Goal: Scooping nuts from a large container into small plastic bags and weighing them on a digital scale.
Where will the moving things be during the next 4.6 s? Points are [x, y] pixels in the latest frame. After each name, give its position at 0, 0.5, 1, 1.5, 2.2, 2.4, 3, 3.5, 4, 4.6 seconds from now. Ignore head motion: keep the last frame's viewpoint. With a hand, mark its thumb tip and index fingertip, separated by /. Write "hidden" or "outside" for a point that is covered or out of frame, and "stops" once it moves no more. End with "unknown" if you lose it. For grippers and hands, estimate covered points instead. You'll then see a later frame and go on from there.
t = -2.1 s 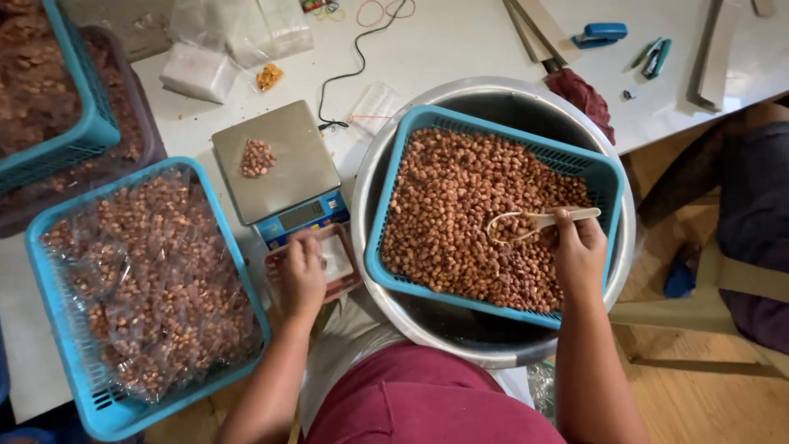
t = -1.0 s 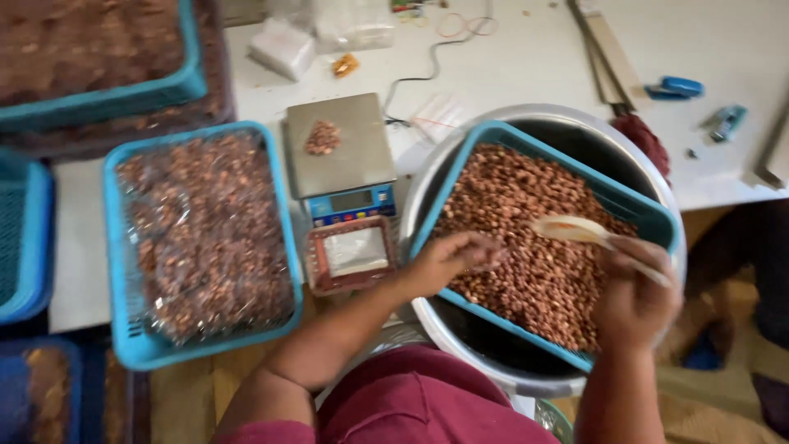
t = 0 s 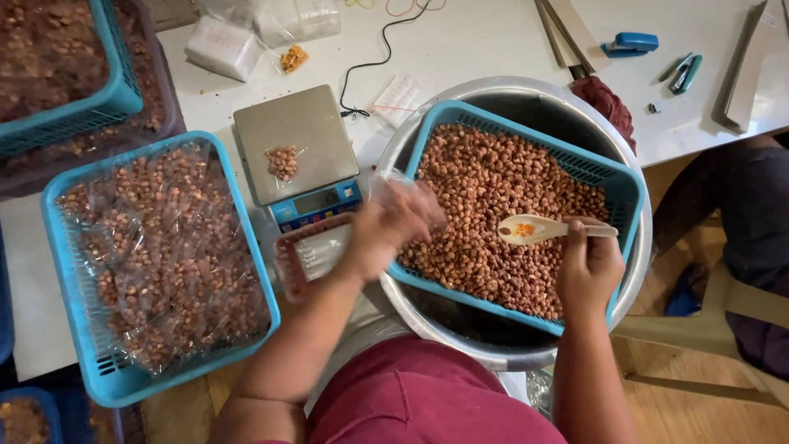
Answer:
cream plastic spoon with orange flower: [545, 229] [547, 224] [544, 232] [534, 232] [564, 243] [573, 254] [591, 232] [604, 216] [561, 237] [539, 230]
small clear bag of nuts: [401, 197] [446, 267] [288, 138] [302, 158] [302, 158] [298, 155] [82, 222] hidden hidden hidden
small clear bag of nuts: [284, 163] [284, 163] [284, 163] [423, 223] [344, 169] [313, 165] [91, 227] hidden hidden hidden
small clear bag of nuts: hidden hidden hidden hidden hidden hidden hidden hidden [341, 244] [420, 243]
left hand: [424, 212]/[423, 207] [449, 257]/[460, 247] [333, 157]/[291, 126] [427, 237]/[426, 222] [360, 167]/[363, 164] [334, 162]/[317, 144] [93, 205]/[83, 204] [290, 215]/[275, 233] [337, 261]/[334, 239] [427, 251]/[425, 243]
right hand: [581, 223]/[567, 222] [585, 222]/[578, 219] [581, 227]/[576, 230] [571, 226]/[558, 228] [597, 236]/[594, 235] [605, 246]/[601, 243] unknown

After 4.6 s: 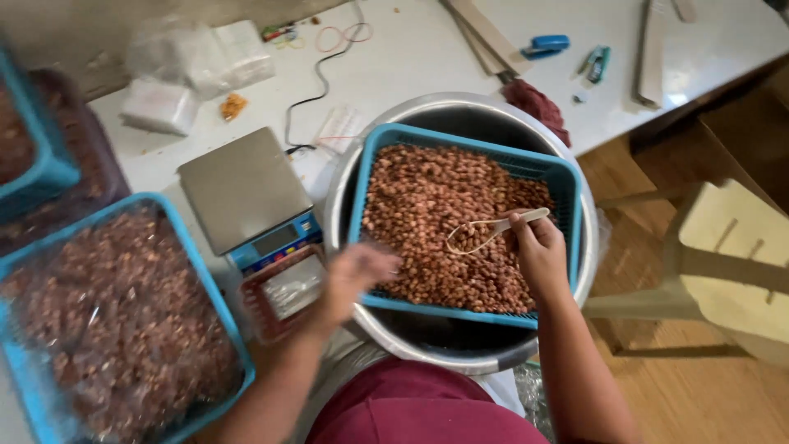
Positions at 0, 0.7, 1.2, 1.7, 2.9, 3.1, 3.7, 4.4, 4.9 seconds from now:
cream plastic spoon with orange flower: [491, 229] [546, 182] [514, 229] [497, 222] [498, 169] [508, 213] [504, 191] [523, 220] [514, 234]
small clear bag of nuts: [376, 263] [429, 243] [257, 190] [254, 191] [254, 191] [254, 191] [254, 191] [254, 191] [290, 200]
small clear bag of nuts: hidden hidden hidden [306, 279] [436, 206] [448, 192] [441, 228] [276, 174] [223, 180]
left hand: [388, 269]/[384, 261] [428, 243]/[439, 225] [298, 205]/[278, 183] [298, 292]/[294, 266] [442, 229]/[442, 187] [452, 216]/[458, 185] [434, 248]/[450, 206] [285, 169]/[287, 170] [280, 195]/[279, 189]
right hand: [515, 216]/[504, 220] [563, 174]/[557, 174] [521, 218]/[513, 230] [520, 204]/[509, 214] [524, 165]/[510, 167] [527, 205]/[523, 210] [538, 188]/[525, 185] [552, 216]/[545, 211] [540, 228]/[533, 224]

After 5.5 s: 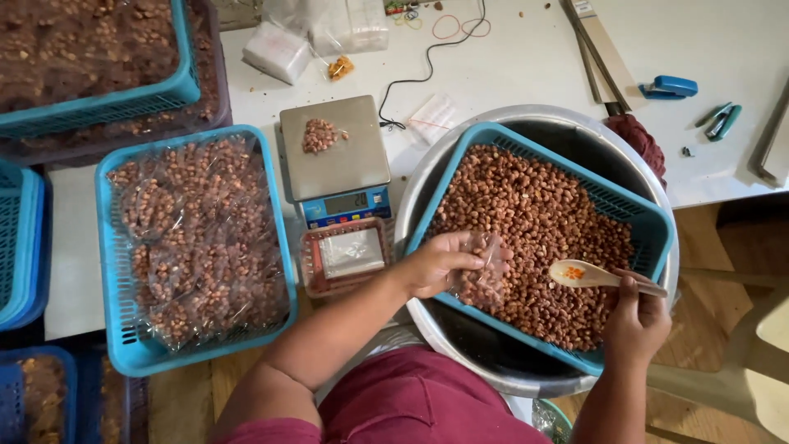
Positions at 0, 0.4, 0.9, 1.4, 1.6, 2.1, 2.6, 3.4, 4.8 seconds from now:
cream plastic spoon with orange flower: [595, 276] [602, 280] [591, 281] [595, 290] [594, 290] [601, 294] [598, 294] [587, 274] [550, 256]
small clear bag of nuts: [478, 271] [478, 277] [338, 178] [323, 159] [323, 159] [323, 159] [329, 154] hidden hidden
small clear bag of nuts: [322, 136] [322, 136] [322, 136] [439, 211] [475, 260] [486, 285] [341, 152] hidden hidden
left hand: [481, 263]/[500, 244] [477, 240]/[503, 255] [356, 174]/[363, 166] [430, 191]/[416, 192] [469, 231]/[470, 238] [484, 252]/[512, 266] [345, 153]/[334, 144] [239, 226]/[211, 207] [413, 254]/[418, 242]
right hand: [632, 279]/[620, 275] [637, 283]/[626, 278] [623, 282]/[613, 278] [628, 295]/[616, 289] [627, 293]/[616, 289] [633, 299]/[625, 293] [632, 295]/[624, 291] [619, 272]/[614, 268] [582, 250]/[572, 258]

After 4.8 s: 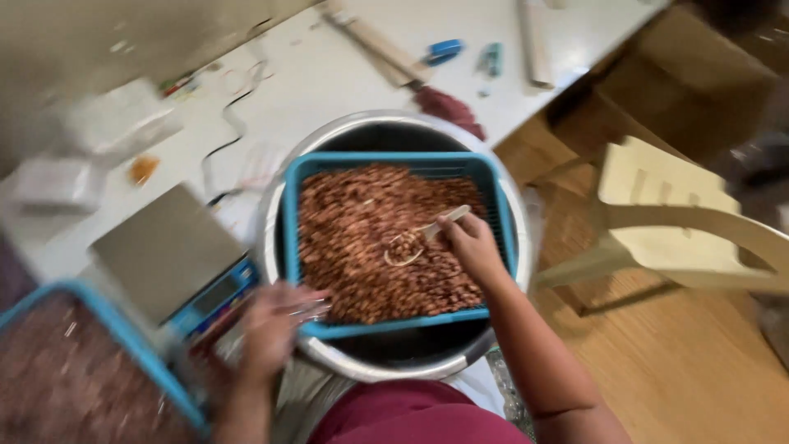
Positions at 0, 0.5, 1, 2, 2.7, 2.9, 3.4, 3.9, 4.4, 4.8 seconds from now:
cream plastic spoon with orange flower: [422, 237] [409, 229] [403, 215] [436, 225] [426, 238] [425, 238] [427, 240] [414, 235] [374, 255] [421, 219]
small clear bag of nuts: [303, 307] [358, 292] [369, 259] [170, 255] stops
small clear bag of nuts: hidden hidden hidden [261, 330] [208, 324] [240, 324] [247, 320] [343, 289] [357, 282] [334, 271]
left hand: [300, 307]/[300, 294] [378, 288]/[371, 283] [392, 279]/[369, 248] [287, 345]/[250, 321] [219, 320]/[214, 325] [236, 316]/[241, 318] [233, 318]/[246, 303] [356, 299]/[347, 287] [381, 291]/[366, 268] [352, 261]/[358, 256]
right hand: [441, 218]/[438, 228] [427, 211]/[418, 211] [444, 229]/[426, 239] [453, 209]/[445, 215] [442, 222]/[430, 227] [442, 224]/[431, 227] [444, 225]/[433, 229] [432, 225]/[430, 219] [401, 244]/[394, 253] [454, 214]/[442, 213]

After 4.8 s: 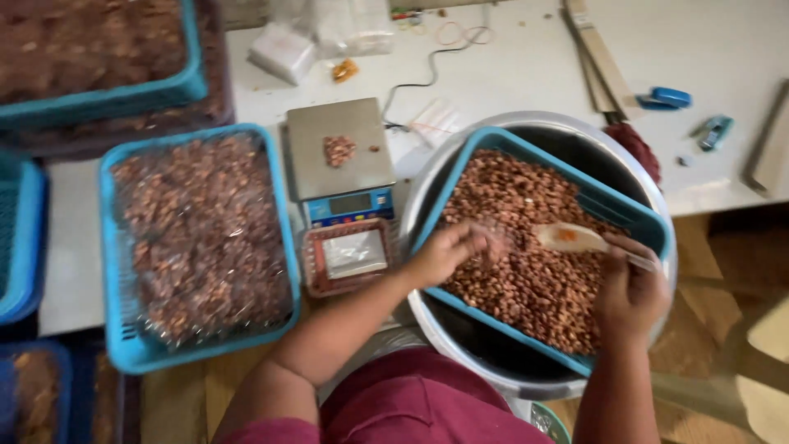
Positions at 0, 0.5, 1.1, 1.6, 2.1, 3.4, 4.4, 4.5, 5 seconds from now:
cream plastic spoon with orange flower: [583, 242] [575, 277] [579, 276] [590, 279] [583, 265] [589, 274] [583, 311] [591, 300] [574, 268]
small clear bag of nuts: [339, 150] [337, 147] [358, 152] [359, 158] [492, 282] [324, 160] stops
small clear bag of nuts: [487, 239] [326, 129] [324, 133] [324, 133] [324, 133] [304, 185] hidden hidden hidden
small clear bag of nuts: hidden hidden hidden hidden hidden hidden [358, 248] [359, 251] [478, 275]
left hand: [495, 241]/[502, 240] [378, 166]/[365, 138] [375, 150]/[370, 141] [361, 153]/[360, 152] [496, 307]/[514, 251] [300, 180]/[276, 160] [359, 277]/[365, 249] [355, 259]/[363, 241] [486, 289]/[490, 275]
right hand: [624, 256]/[610, 248] [605, 277]/[599, 285] [614, 279]/[603, 274] [622, 282]/[616, 276] [626, 271]/[611, 263] [628, 277]/[619, 274] [597, 310]/[594, 309] [596, 294]/[590, 296] [610, 266]/[596, 263]

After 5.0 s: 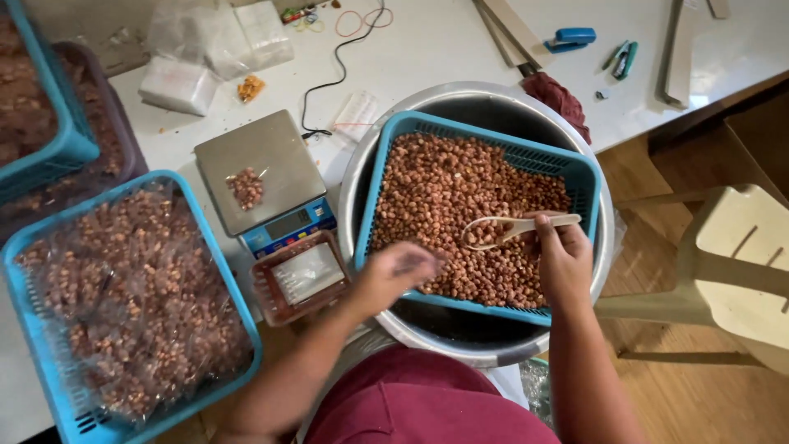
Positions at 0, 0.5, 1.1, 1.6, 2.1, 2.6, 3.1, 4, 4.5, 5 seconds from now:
cream plastic spoon with orange flower: [512, 229] [512, 215] [529, 258] [531, 235] [518, 232] [517, 248] [526, 240] [515, 227] [536, 238] [525, 242]
small clear bag of nuts: [247, 187] [247, 187] [250, 177] [308, 202] [436, 269] [260, 182] [240, 178] [240, 178] [240, 178] [313, 186]
small clear bag of nuts: [419, 263] [438, 252] [255, 163] [244, 161] [244, 161] [244, 161] [315, 187] [449, 260] [277, 199] [256, 184]
left hand: [431, 274]/[433, 259] [456, 273]/[457, 233] [272, 164]/[259, 154] [321, 203]/[313, 195] [451, 287]/[452, 244] [274, 188]/[274, 183] [293, 172]/[296, 167] [455, 288]/[461, 232] [298, 183]/[297, 184] [303, 174]/[302, 167]
right hand: [542, 218]/[530, 219] [549, 234]/[528, 236] [552, 254]/[548, 252] [570, 230]/[555, 227] [554, 232]/[541, 229] [540, 248]/[535, 251] [558, 237]/[549, 237] [552, 219]/[539, 218] [568, 231]/[558, 230] [558, 237]/[547, 234]

